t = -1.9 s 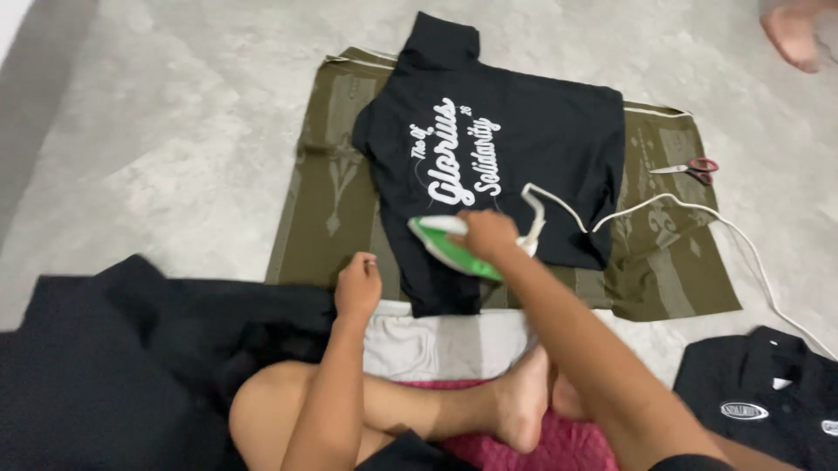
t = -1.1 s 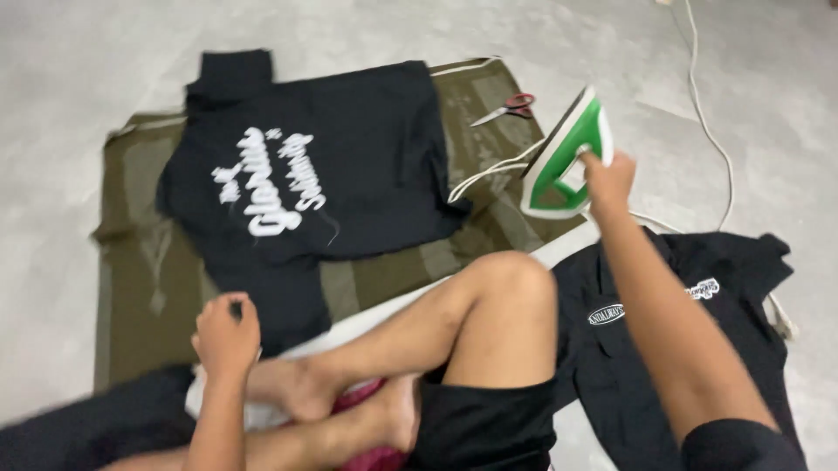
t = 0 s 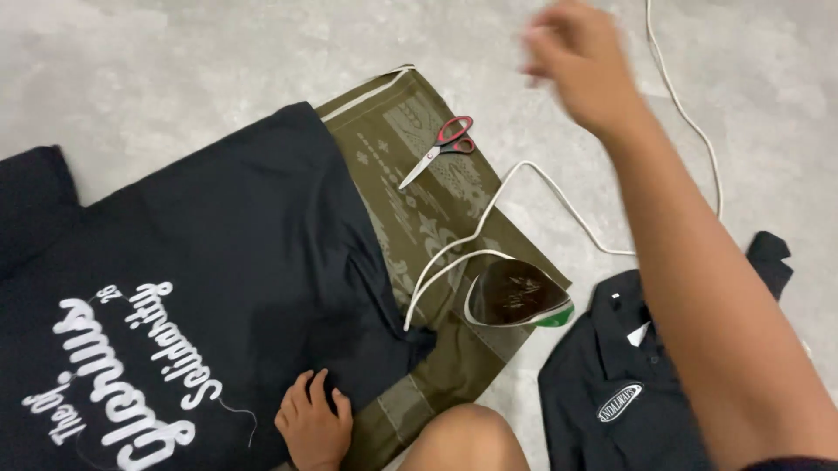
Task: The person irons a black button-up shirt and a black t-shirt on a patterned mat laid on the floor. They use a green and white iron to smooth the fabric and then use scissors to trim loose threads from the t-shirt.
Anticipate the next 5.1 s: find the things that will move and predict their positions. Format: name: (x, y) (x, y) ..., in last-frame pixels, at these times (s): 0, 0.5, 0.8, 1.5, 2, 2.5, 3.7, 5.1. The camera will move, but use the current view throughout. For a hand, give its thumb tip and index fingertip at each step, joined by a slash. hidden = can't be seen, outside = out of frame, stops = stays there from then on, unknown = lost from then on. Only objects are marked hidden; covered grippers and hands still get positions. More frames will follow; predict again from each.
red and black scissors: (436, 150) (435, 134) (433, 136) (307, 223) (292, 340) (277, 388) (281, 386) (258, 390)
loose white thread: (246, 416) (246, 416) (246, 416) (246, 416) (247, 370) (206, 368) (194, 382) hidden
left hand: (336, 396)/(323, 376) (339, 393)/(325, 374) (335, 396)/(322, 378) (317, 374)/(309, 361) (229, 364)/(226, 374) (191, 389)/(198, 391) (190, 397)/(194, 402) outside
right hand: (532, 49)/(534, 46) (450, 132)/(441, 122) (454, 124)/(453, 119) (324, 246)/(319, 229) (293, 394)/(293, 346) (288, 410)/(304, 405) (293, 394)/(301, 398) (275, 404)/(282, 402)

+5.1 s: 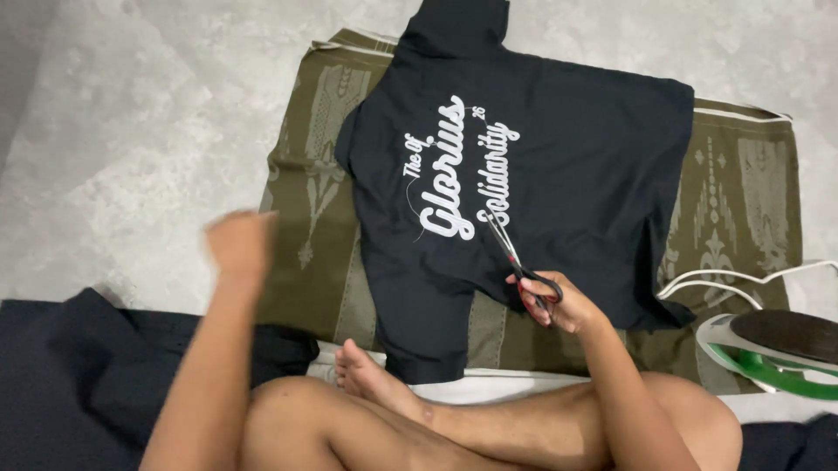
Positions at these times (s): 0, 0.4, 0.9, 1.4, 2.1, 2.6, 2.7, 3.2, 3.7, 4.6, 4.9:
red and black scissors: (515, 262) (498, 275) (471, 253) (484, 247) (448, 207) (464, 199) (469, 194) (465, 185) (463, 178) (459, 164) (457, 174)
loose white thread: (409, 200) (409, 200) (409, 200) (410, 180) (403, 141) (363, 148) hidden hidden hidden hidden hidden
left hand: (256, 228)/(250, 235) (403, 214)/(414, 207) (417, 203)/(427, 193) (406, 186)/(405, 188) (387, 156)/(392, 160) (313, 152)/(321, 161) (236, 189)/(226, 190) (432, 139)/(434, 122) (432, 124)/(427, 126) (430, 114)/(426, 126) (425, 113)/(424, 124)
right hand: (525, 278)/(517, 283) (508, 302)/(500, 300) (471, 275)/(464, 272) (482, 269)/(476, 265) (462, 213)/(450, 230) (476, 205)/(458, 215) (481, 208)/(462, 215) (471, 192)/(454, 201) (467, 188)/(456, 201) (461, 173)/(452, 188) (457, 181)/(451, 196)

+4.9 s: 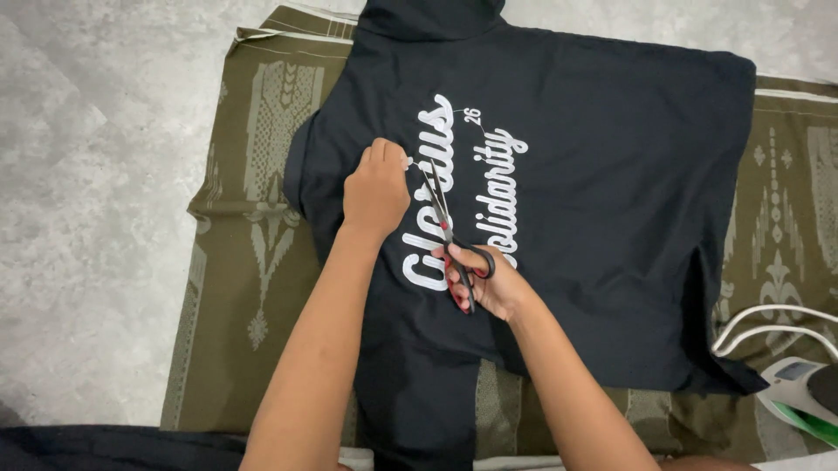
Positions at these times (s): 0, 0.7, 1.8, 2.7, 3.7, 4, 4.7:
red and black scissors: (446, 229) (443, 210) (441, 222) (437, 222) (435, 223) (433, 221) (448, 238)
left hand: (397, 153)/(397, 166) (387, 157)/(391, 165) (404, 154)/(402, 170) (402, 164)/(399, 164) (407, 162)/(401, 171) (407, 159)/(402, 169) (385, 169)/(390, 159)
right hand: (448, 241)/(441, 255) (464, 220)/(429, 235) (455, 226)/(434, 248) (449, 231)/(424, 245) (454, 225)/(426, 244) (454, 223)/(422, 241) (441, 276)/(453, 253)

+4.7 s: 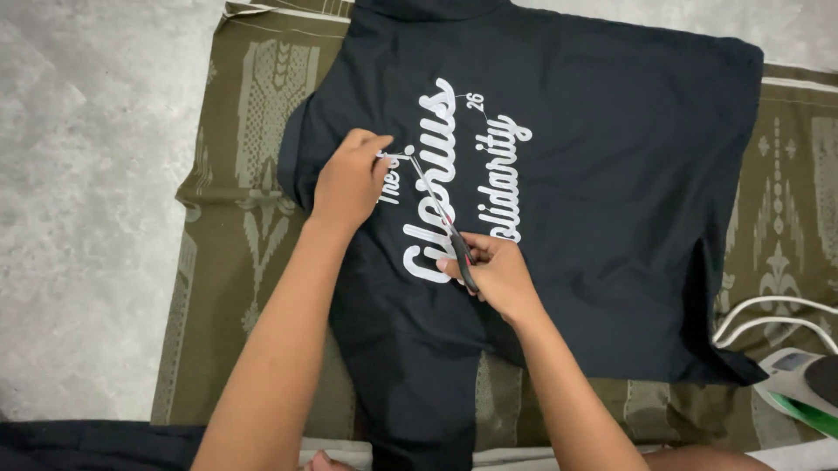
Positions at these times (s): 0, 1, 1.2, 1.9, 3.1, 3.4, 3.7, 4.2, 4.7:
red and black scissors: (449, 225) (468, 227) (470, 223) (458, 200) (451, 193) (442, 194) (498, 150) (472, 210) (482, 206)
left hand: (382, 152)/(387, 141) (419, 199)/(390, 177) (423, 204)/(382, 172) (419, 207)/(373, 171) (418, 205)/(368, 171) (418, 207)/(367, 171) (414, 212)/(391, 176) (401, 183)/(398, 169) (374, 177)/(384, 185)
right hand: (441, 264)/(454, 240) (470, 251)/(469, 255) (486, 244)/(503, 255) (477, 217)/(509, 225) (469, 205)/(504, 210) (456, 208)/(484, 214) (508, 165)/(500, 183) (480, 235)/(473, 241) (512, 251)/(511, 206)

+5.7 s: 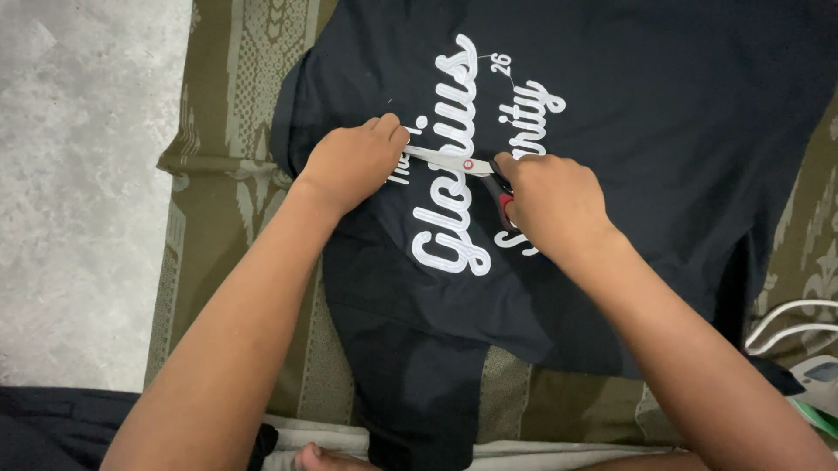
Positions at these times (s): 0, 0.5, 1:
red and black scissors: (469, 165) (552, 106) (550, 120)
left hand: (382, 141)/(383, 146) (134, 104)/(129, 97) (481, 35)/(478, 12)
right hand: (525, 199)/(506, 162) (525, 163)/(544, 123) (533, 158)/(537, 165)

